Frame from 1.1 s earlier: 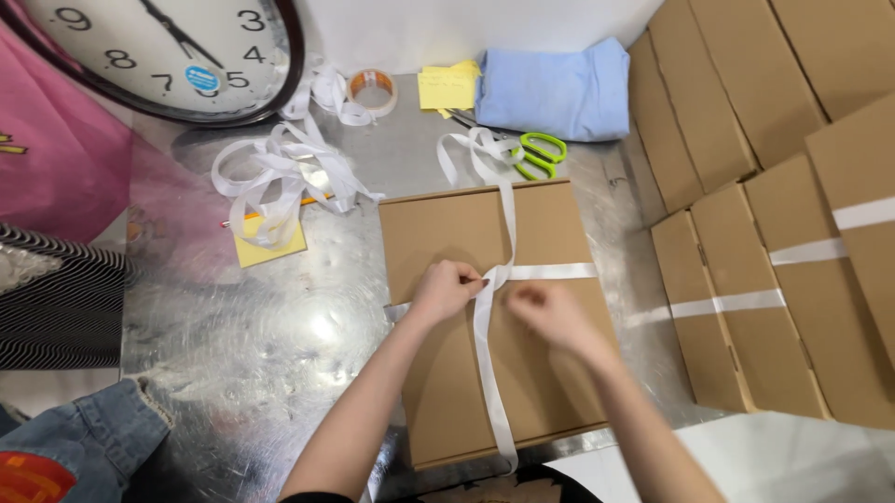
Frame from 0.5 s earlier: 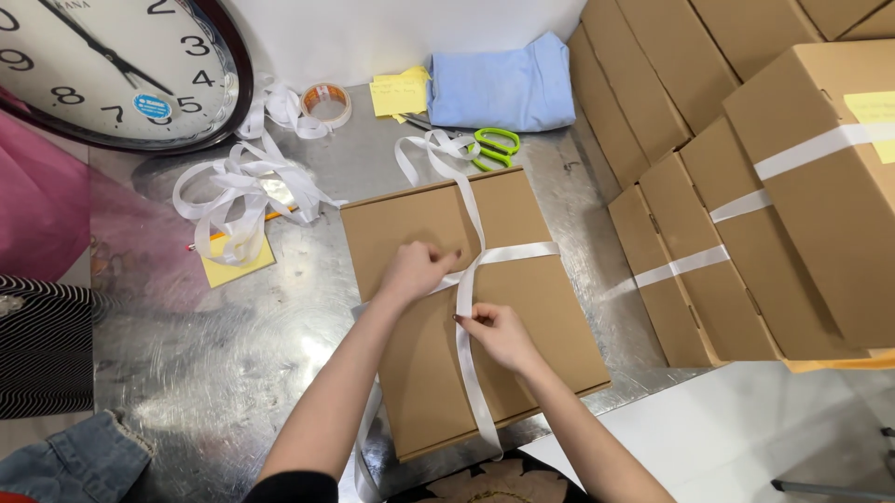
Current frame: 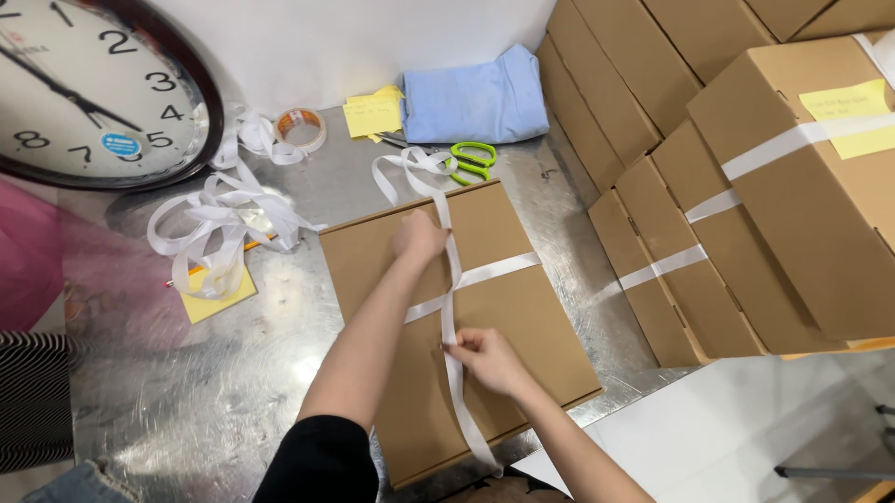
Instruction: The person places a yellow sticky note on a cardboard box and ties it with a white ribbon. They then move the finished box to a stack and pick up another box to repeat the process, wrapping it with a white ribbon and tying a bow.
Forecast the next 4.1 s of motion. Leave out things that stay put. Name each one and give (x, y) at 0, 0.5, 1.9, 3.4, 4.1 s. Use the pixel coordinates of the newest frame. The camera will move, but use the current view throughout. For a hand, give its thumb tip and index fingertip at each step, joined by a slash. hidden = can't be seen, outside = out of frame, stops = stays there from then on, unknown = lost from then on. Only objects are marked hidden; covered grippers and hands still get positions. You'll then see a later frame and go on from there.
left hand: (442, 230)/(439, 233) (420, 221)/(423, 229) (413, 194)/(416, 201) (418, 193)/(413, 205) (416, 189)/(400, 208)
right hand: (449, 350)/(450, 357) (471, 360)/(477, 370) (497, 404)/(499, 441) (523, 424)/(507, 435) (533, 427)/(517, 434)

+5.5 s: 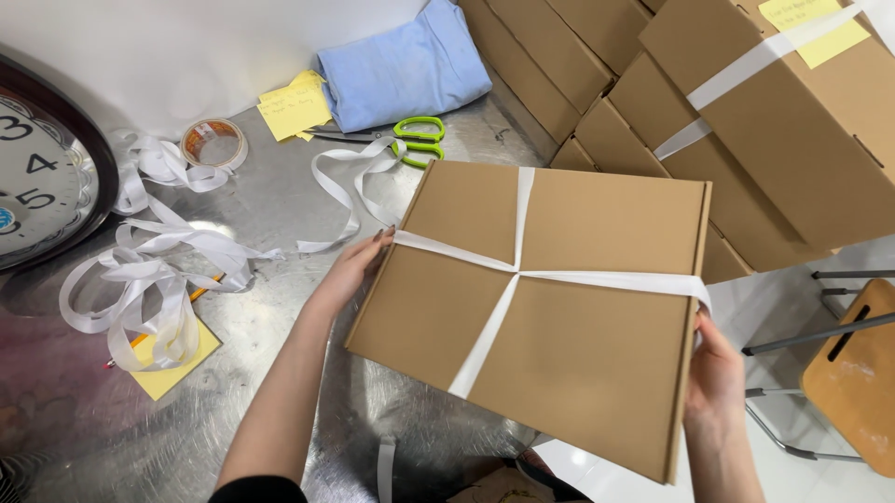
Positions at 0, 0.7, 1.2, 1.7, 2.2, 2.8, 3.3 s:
flat brown cardboard box: (531, 300) (559, 304) (540, 295) (530, 284) (518, 286) (482, 253) (419, 195)
long white ribbon: (517, 272) (540, 262) (519, 244) (488, 228) (469, 228) (435, 191) (441, 146)
left hand: (381, 241)/(399, 237) (365, 268)/(399, 249) (370, 268)/(388, 286) (365, 305)/(351, 283) (469, 407)/(412, 376) (438, 392)/(359, 351) (395, 394)/(312, 343)
right hand: (693, 318)/(694, 326) (736, 296)/(708, 294) (736, 271)/(733, 292) (719, 258)/(711, 289) (700, 255)/(695, 288) (611, 284)/(600, 311) (531, 252)/(540, 150)

